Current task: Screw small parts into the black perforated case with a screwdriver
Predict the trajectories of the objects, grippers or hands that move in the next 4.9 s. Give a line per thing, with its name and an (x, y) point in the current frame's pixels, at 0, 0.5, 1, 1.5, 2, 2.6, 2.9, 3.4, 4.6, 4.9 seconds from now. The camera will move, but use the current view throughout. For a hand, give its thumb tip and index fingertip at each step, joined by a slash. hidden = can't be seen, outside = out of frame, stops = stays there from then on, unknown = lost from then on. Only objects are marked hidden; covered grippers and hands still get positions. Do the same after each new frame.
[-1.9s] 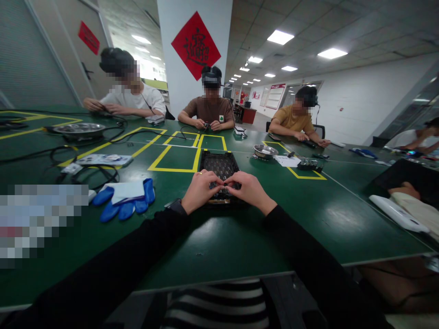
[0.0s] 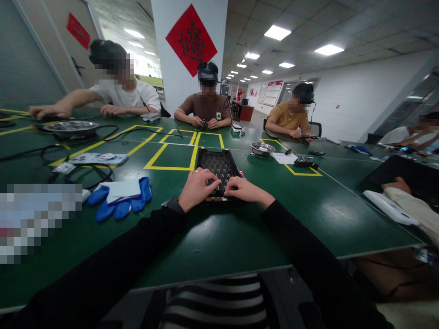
red and black screwdriver: (241, 173) (246, 182) (247, 177) (248, 161) (245, 167) (249, 168) (250, 167) (250, 160) (242, 160) (245, 161)
left hand: (220, 181)/(218, 184) (220, 180)/(218, 184) (220, 180)/(218, 184) (220, 180)/(218, 183) (224, 182)/(219, 183) (221, 182)/(219, 184) (221, 182)/(219, 184) (228, 184)/(226, 183) (233, 188)/(230, 187) (233, 187)/(230, 187)
right hand: (226, 193)/(228, 195) (243, 171)/(242, 173) (249, 181)/(251, 178) (255, 162)/(253, 162) (256, 160)/(250, 161) (251, 164)/(249, 164) (253, 162)/(247, 165) (248, 161)/(242, 160) (244, 164)/(238, 161) (242, 165)/(241, 162)

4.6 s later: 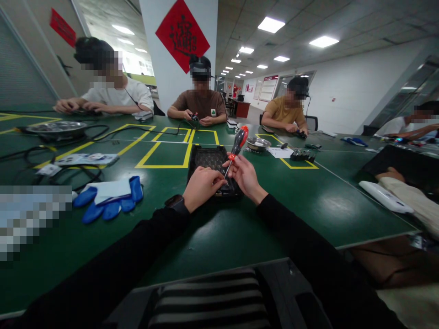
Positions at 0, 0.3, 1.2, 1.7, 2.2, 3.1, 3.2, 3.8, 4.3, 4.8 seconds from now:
red and black screwdriver: (234, 154) (237, 155) (243, 150) (237, 155) (238, 155) (237, 155) (239, 154) (239, 151) (240, 151) (237, 148)

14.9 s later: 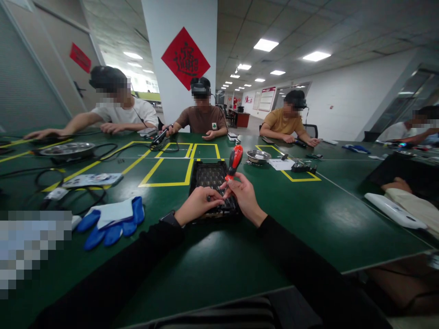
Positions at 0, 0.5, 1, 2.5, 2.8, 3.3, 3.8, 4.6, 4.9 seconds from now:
black perforated case: (213, 188) (213, 188) (213, 188) (223, 202) (268, 199) (295, 190) (297, 195) stops
red and black screwdriver: (231, 172) (232, 174) (239, 169) (181, 181) stops
left hand: (224, 200)/(223, 201) (223, 201)/(223, 201) (222, 192)/(224, 185) (184, 192)/(180, 199) stops
right hand: (231, 179)/(229, 175) (230, 180)/(230, 176) (236, 174)/(234, 172) (247, 194)/(253, 203) (289, 195)/(293, 203) (313, 189)/(315, 193) (311, 214)/(306, 213) unknown

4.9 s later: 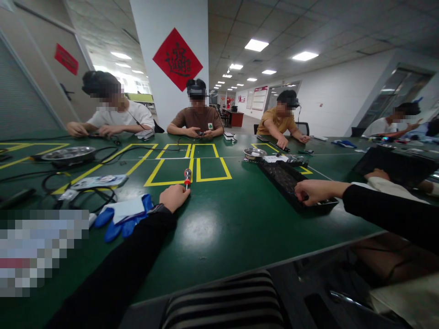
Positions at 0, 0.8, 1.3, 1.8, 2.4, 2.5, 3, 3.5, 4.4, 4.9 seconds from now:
small narrow circuit board: hidden hidden hidden (310, 204) (312, 198) (304, 179) (288, 171) stops
right hand: (307, 203)/(302, 202) (306, 204)/(302, 203) (306, 204)/(301, 203) (307, 195)/(303, 189) (314, 191)/(312, 187) (311, 176)/(311, 172) (312, 201)/(312, 198) (306, 184)/(306, 180) (317, 195)/(313, 193) (315, 190)/(315, 192)

